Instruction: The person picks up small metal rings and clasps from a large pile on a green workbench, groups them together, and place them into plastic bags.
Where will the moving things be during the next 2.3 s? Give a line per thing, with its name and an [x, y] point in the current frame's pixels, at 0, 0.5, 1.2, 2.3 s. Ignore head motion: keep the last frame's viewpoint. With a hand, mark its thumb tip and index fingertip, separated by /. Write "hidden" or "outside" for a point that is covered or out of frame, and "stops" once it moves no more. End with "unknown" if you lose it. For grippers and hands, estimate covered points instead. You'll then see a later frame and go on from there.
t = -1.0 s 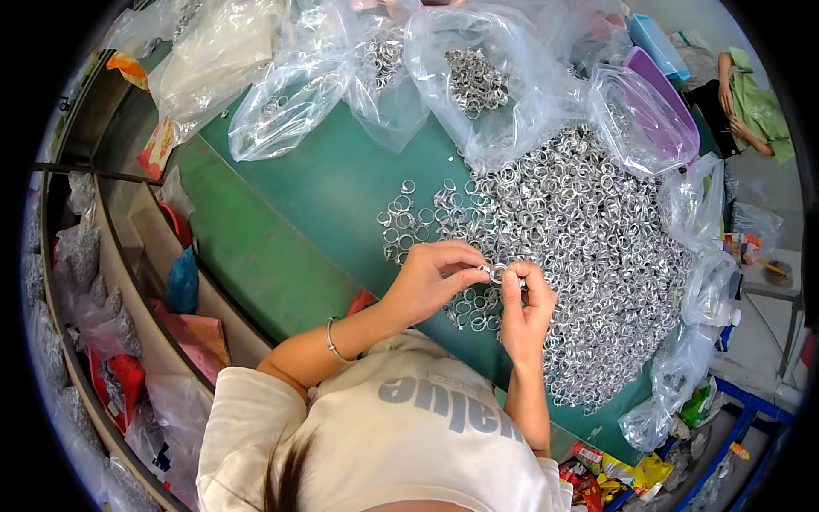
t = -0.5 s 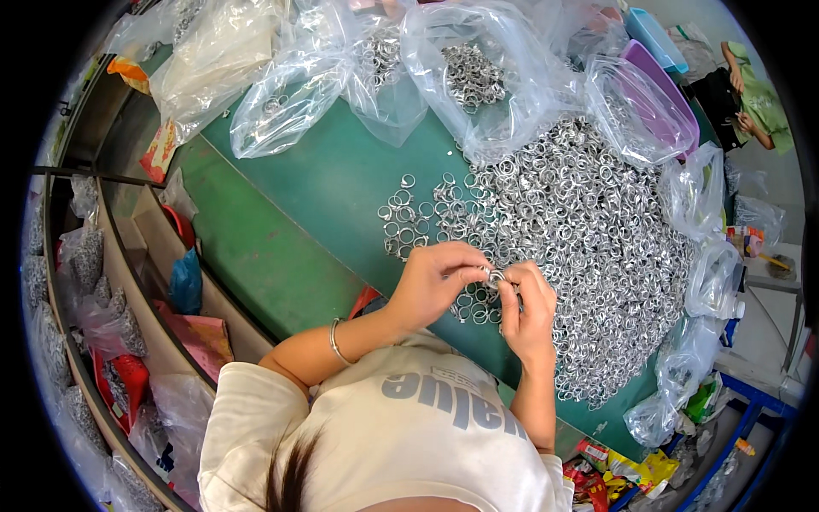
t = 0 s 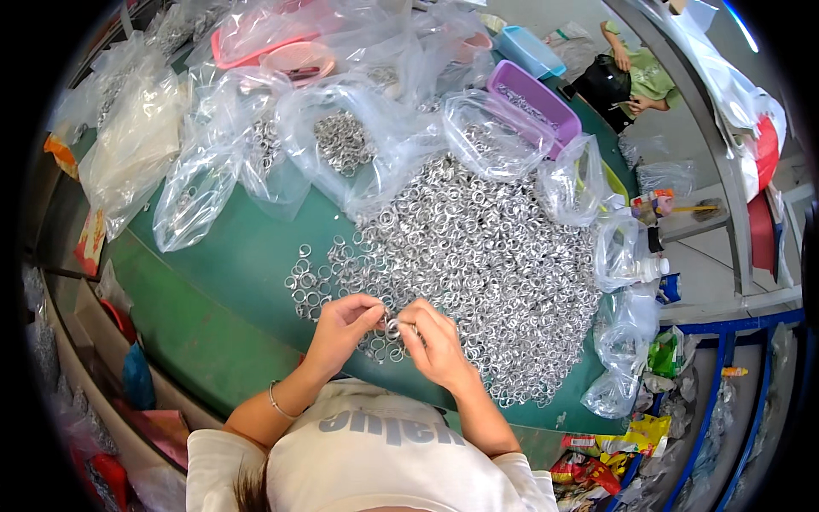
small bunch of silver metal rings: [392, 324] [398, 318] [401, 325] [379, 354]
left hand: [377, 311]/[385, 309] [387, 326]/[389, 315] [389, 338]/[387, 324] [368, 356]/[369, 349]
right hand: [401, 322]/[404, 318] [402, 311]/[393, 315] [413, 319]/[406, 330] [387, 348]/[388, 353]

